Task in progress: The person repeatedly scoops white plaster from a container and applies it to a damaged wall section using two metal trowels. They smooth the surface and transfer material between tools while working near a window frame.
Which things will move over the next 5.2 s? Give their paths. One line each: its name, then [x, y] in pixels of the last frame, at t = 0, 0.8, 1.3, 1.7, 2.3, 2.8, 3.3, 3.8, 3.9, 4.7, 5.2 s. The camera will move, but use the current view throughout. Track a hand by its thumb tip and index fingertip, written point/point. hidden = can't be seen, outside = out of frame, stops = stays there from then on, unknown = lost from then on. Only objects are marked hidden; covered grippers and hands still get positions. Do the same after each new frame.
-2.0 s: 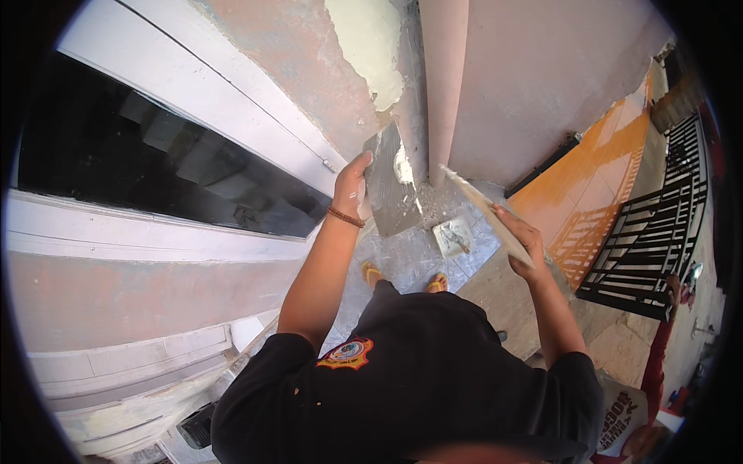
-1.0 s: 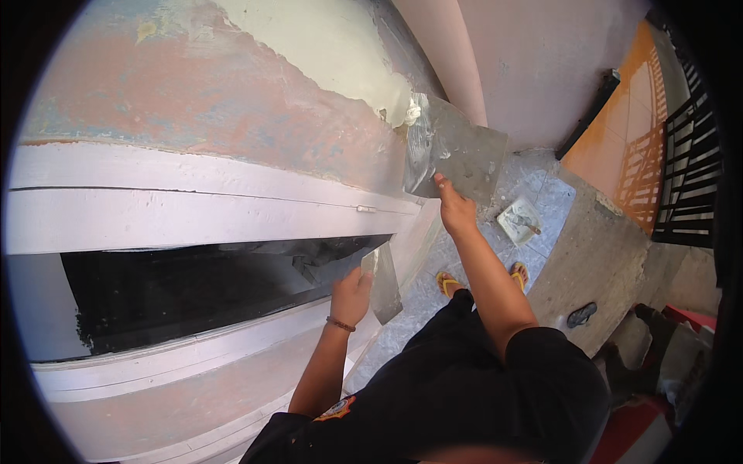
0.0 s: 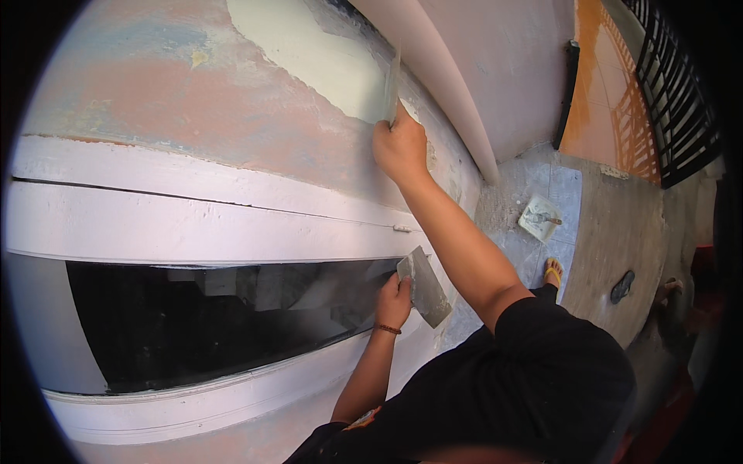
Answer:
small rectangular metal scraper blade: [425, 287] [431, 231] [445, 216] [496, 235] [520, 192] [503, 137] [441, 227] [409, 228] [407, 229] [488, 207] [522, 223]
large metal plastering blade: [394, 87] [375, 55] [503, 35] [599, 200] [614, 198] [572, 144] [492, 158] [417, 173] [404, 176] [547, 190] [558, 215]
left hand: [407, 277]/[407, 279] [416, 204]/[413, 206] [418, 203]/[424, 202] [472, 219]/[481, 218] [499, 163]/[512, 162] [504, 151]/[506, 147] [426, 223]/[424, 234] [392, 231]/[382, 212] [385, 233]/[380, 215] [476, 209]/[475, 210] [513, 218]/[511, 219]
right hand: [383, 128]/[393, 101] [366, 94]/[371, 76] [502, 81]/[494, 65] [603, 222]/[597, 217] [623, 197]/[614, 180] [577, 180]/[575, 158] [506, 175]/[494, 169] [425, 181]/[425, 166] [417, 184]/[414, 170] [557, 198]/[555, 190] [571, 222]/[570, 215]

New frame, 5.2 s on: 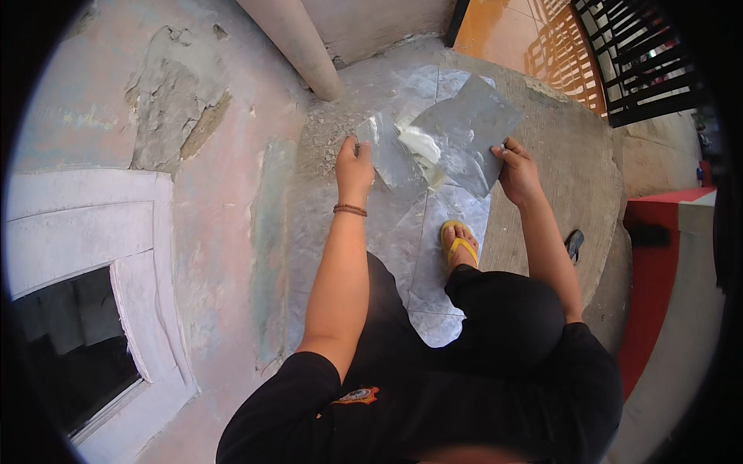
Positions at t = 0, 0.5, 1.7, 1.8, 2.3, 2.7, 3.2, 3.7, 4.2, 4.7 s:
small rectangular metal scraper blade: [388, 153] [387, 199] [379, 177] [378, 182] [376, 179] [379, 183] [365, 185] [368, 185] [383, 195] [384, 198]
large metal plastering blade: [467, 135] [430, 171] [369, 124] [369, 129] [353, 130] [351, 133] [357, 127] [360, 120] [375, 134] [382, 135]
wooden-handled putty knife: hidden hidden [447, 142] [446, 143] [406, 130] [404, 141] [415, 145] [426, 148] [422, 182] [420, 207]
square white plaster tray: [423, 148] [423, 148] [423, 148] [423, 148] [423, 148] [424, 141] [449, 152] [425, 158] [427, 180] [435, 191]
left hand: [366, 144]/[364, 147] [395, 162]/[390, 154] [344, 156]/[351, 157] [344, 164]/[352, 163] [348, 167]/[355, 165] [349, 166]/[358, 164] [345, 160]/[358, 156] [340, 152]/[344, 157] [356, 165]/[360, 167] [362, 165]/[365, 167]
right hand: [497, 148]/[491, 136] [457, 151]/[446, 142] [472, 146]/[472, 145] [466, 142]/[465, 142] [419, 139]/[416, 134] [419, 158]/[412, 153] [418, 182]/[417, 183] [442, 165]/[433, 159] [440, 195]/[430, 190] [434, 226]/[429, 221]

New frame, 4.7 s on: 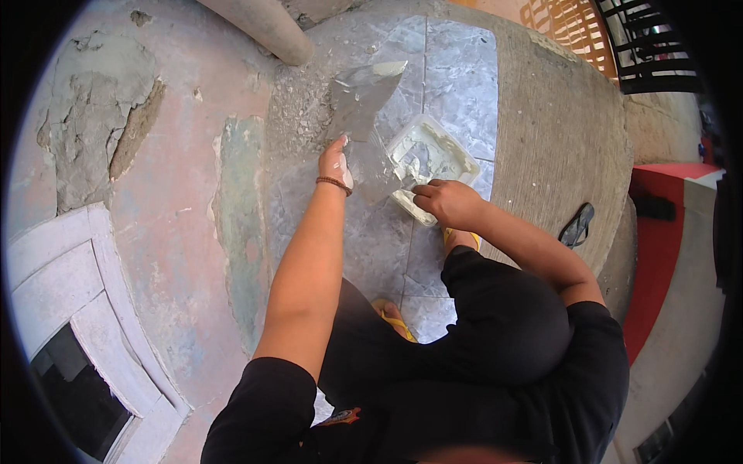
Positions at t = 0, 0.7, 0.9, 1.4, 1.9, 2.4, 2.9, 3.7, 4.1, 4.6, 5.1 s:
small rectangular metal scraper blade: [370, 171] [377, 180] [376, 179] [378, 182] [380, 188] [381, 188] [379, 189] [360, 190] [353, 200] [335, 184] [338, 185]
large metal plastering blade: [363, 99] [397, 101] [394, 101] [395, 109] [395, 117] [393, 119] [392, 118] [426, 96] [426, 98] [380, 65] [373, 75]
wooden-handled putty knife: [412, 183] [437, 169] [439, 180] [439, 158] [449, 188] [446, 189] [453, 187] [516, 107] [515, 111] [461, 158] [426, 197]
square white plaster tray: [430, 166] [429, 173] [426, 183] stops
left hand: [342, 136]/[347, 137] [362, 128]/[366, 126] [361, 128]/[365, 127] [361, 133]/[365, 134] [364, 139]/[369, 140] [365, 140]/[368, 144] [362, 142]/[365, 146] [360, 129]/[371, 119] [353, 132]/[368, 112] [314, 113]/[326, 97] [316, 113]/[325, 107]
right hand: [430, 204]/[423, 199] [458, 189]/[449, 178] [463, 195]/[452, 182] [461, 180]/[452, 171] [462, 192]/[459, 185] [459, 184]/[455, 182] [466, 181]/[457, 179] [553, 127]/[536, 115] [541, 139]/[533, 114] [486, 173]/[477, 161] [443, 213]/[441, 210]

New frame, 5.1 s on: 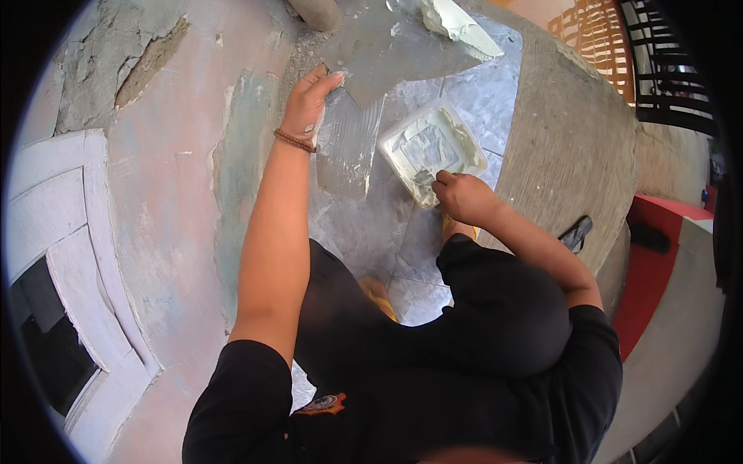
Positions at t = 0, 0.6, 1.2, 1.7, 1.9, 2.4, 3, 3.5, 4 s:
small rectangular metal scraper blade: [347, 148] [348, 152] [373, 179] [376, 181] [376, 181] [368, 181] [357, 174] [347, 166] [346, 161]
large metal plastering blade: [401, 46] [399, 51] [398, 108] [400, 110] [400, 109] [401, 108] [439, 94] [423, 67] [414, 59]
wooden-handled putty knife: [431, 179] [442, 174] [455, 182] [447, 198] [444, 196] [443, 176] [525, 102] [541, 119] [424, 165]
left hand: [337, 73]/[346, 70] [340, 79]/[345, 81] [364, 130]/[366, 132] [367, 133]/[369, 133] [366, 132]/[368, 132] [363, 129]/[369, 122] [371, 112]/[383, 101] [349, 95]/[363, 84] [340, 84]/[343, 86]
right hand: [446, 197]/[444, 194] [452, 166]/[453, 163] [469, 195]/[473, 190] [457, 199]/[459, 194] [455, 197]/[454, 197] [461, 168]/[453, 171] [556, 130]/[544, 108] [556, 143]/[553, 125] [434, 158]/[434, 153]

